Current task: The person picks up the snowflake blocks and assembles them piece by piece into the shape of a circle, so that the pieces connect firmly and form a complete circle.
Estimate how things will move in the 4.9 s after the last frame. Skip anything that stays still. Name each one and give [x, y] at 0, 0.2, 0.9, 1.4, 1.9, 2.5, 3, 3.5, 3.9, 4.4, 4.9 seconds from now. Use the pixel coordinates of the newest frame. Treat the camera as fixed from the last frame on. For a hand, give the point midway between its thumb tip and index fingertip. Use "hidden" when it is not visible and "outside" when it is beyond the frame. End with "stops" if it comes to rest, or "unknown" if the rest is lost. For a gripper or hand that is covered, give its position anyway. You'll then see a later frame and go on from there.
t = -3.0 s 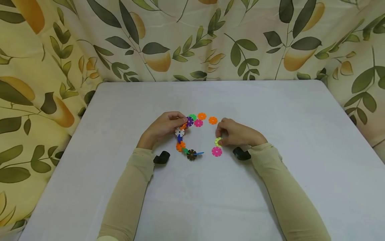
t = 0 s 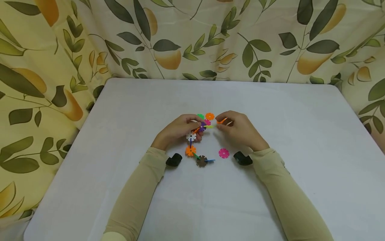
multicolored snowflake block chain: [191, 139] [191, 139] [189, 141] [190, 141] [192, 140] [191, 141] [187, 142] [178, 143] [178, 146] [181, 147] [182, 147]
yellow snowflake block: [209, 127] [208, 127] [208, 130] [208, 129] [210, 128] [210, 129] [200, 127] [189, 126] [189, 128] [195, 131] [197, 132]
orange snowflake block: [221, 122] [221, 122] [224, 125] [221, 127] [217, 128] [215, 129] [210, 128] [196, 123] [196, 125] [201, 129] [204, 130]
pink snowflake block: [207, 123] [207, 123] [207, 123] [207, 123] [207, 123] [207, 123] [207, 123] [207, 123] [206, 124] [211, 130] [214, 132]
left hand: [211, 126] [211, 126] [212, 131] [213, 129] [214, 127] [215, 128] [214, 128] [201, 123] [199, 126] [206, 129] [208, 129]
right hand: [224, 124] [229, 120] [231, 126] [229, 125] [224, 126] [223, 126] [219, 124] [218, 124] [214, 129] [220, 130] [221, 132]

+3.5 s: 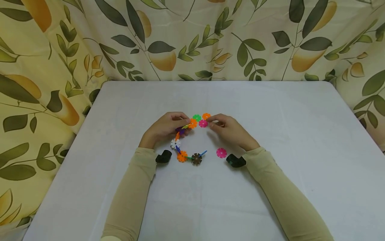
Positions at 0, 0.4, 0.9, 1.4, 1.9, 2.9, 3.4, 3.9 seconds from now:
multicolored snowflake block chain: [175, 144] [175, 147] [178, 148] [179, 148] [182, 148] [182, 148] [188, 152] [190, 152]
yellow snowflake block: [186, 127] [185, 129] [191, 132] [193, 133] stops
orange snowflake block: [192, 123] [192, 126] [198, 130] [200, 131] stops
pink snowflake block: [203, 124] [203, 124] [208, 130] [211, 132] [213, 129] [209, 128] stops
left hand: [197, 123] [196, 126] [202, 129] [205, 130] stops
right hand: [215, 124] [211, 129] [217, 130] [218, 132] [220, 129] [217, 129] stops

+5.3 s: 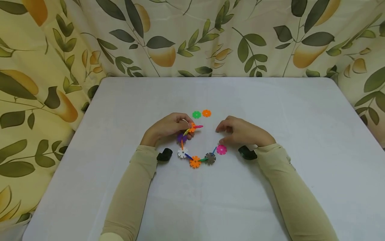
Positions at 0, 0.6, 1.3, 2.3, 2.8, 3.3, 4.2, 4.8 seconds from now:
pink snowflake block: [221, 149] [221, 148] [220, 139] [216, 125] [210, 128] [209, 129] [208, 128] [205, 127]
left hand: [199, 127] [201, 126] [203, 130] [207, 128] [210, 129] [211, 130] [210, 130] [207, 128]
right hand: [225, 137] [224, 141] [227, 140] [223, 123] [219, 127] [218, 128] [216, 125] [218, 117]

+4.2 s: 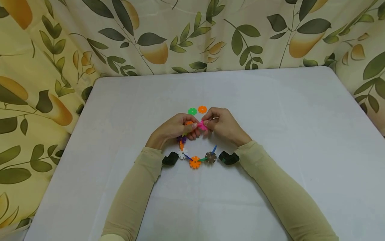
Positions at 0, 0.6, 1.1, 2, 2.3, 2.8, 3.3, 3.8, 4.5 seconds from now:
multicolored snowflake block chain: [183, 154] [181, 155] [179, 160] [181, 160] stops
orange snowflake block: [188, 124] [187, 131] [180, 133] [183, 133] [183, 133] [184, 132] [183, 131] [182, 131] [179, 132]
pink snowflake block: [197, 125] [192, 127] [188, 129] [190, 130] hidden hidden hidden [188, 126] [185, 127]
pink snowflake block: [203, 125] [200, 124] [194, 126] [196, 127] [197, 126] [196, 124] [196, 123] [194, 123] [191, 123]
orange snowflake block: [202, 109] [202, 109] [203, 111] [210, 118] [212, 121] [210, 118] [208, 118] [210, 120] [209, 124]
left hand: [205, 127] [202, 125] [198, 126] [201, 126] [202, 126] [201, 125] [200, 123] [199, 122] [195, 122]
right hand: [211, 122] [213, 113] [214, 117] [216, 120] [218, 122] [215, 121] [215, 122] [219, 121] [213, 115]

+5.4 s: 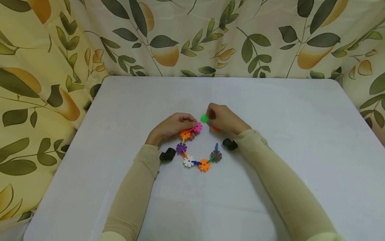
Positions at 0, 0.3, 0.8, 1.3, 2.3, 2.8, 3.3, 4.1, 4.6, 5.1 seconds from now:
multicolored snowflake block chain: [188, 162] [188, 162] [189, 160] [189, 160] [199, 162] [198, 162] [197, 163] [196, 164] [196, 163] [199, 161]
green snowflake block: [205, 118] [211, 120] [209, 122] [206, 124] [206, 126] [201, 126] [200, 126] [202, 126] [202, 127] [203, 123]
orange snowflake block: [216, 129] [216, 129] hidden hidden hidden [217, 127] [213, 126] [209, 124] [208, 126] [208, 122]
right hand: [214, 119] [219, 120] [217, 125] [214, 126] [217, 124] [224, 127] [221, 124] [216, 122] [216, 124] [215, 121]

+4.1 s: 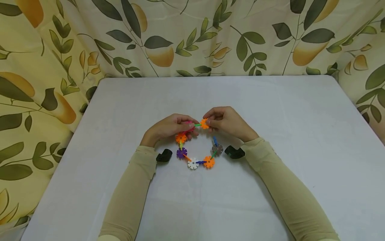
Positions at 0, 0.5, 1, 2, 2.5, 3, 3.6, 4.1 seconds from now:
multicolored snowflake block chain: [193, 163] [192, 163] [196, 161] [198, 151] [211, 150] [214, 150] [215, 150] [211, 147]
yellow snowflake block: [181, 146] [181, 145] [183, 144] [179, 144] [190, 149] [193, 151] [194, 151] [190, 145]
orange snowflake block: [181, 138] [180, 138] [182, 137] [175, 136] [185, 143] [187, 146] [188, 147] [185, 139]
pink snowflake block: hidden hidden hidden [176, 130] [184, 136] [185, 138] [187, 140] [186, 132]
pink snowflake block: [191, 125] [190, 125] [190, 124] [179, 124] [183, 129] [185, 131] [186, 133] [187, 126]
green snowflake block: [198, 125] [198, 126] [198, 122] [183, 120] [188, 123] [190, 126] [192, 126] [192, 120]
orange snowflake block: [205, 124] [204, 125] [204, 121] [189, 115] [193, 119] [195, 122] [198, 123] [198, 117]
left hand: [203, 126] [204, 127] [206, 124] [194, 115] [199, 120] [202, 122] [204, 122] [202, 118]

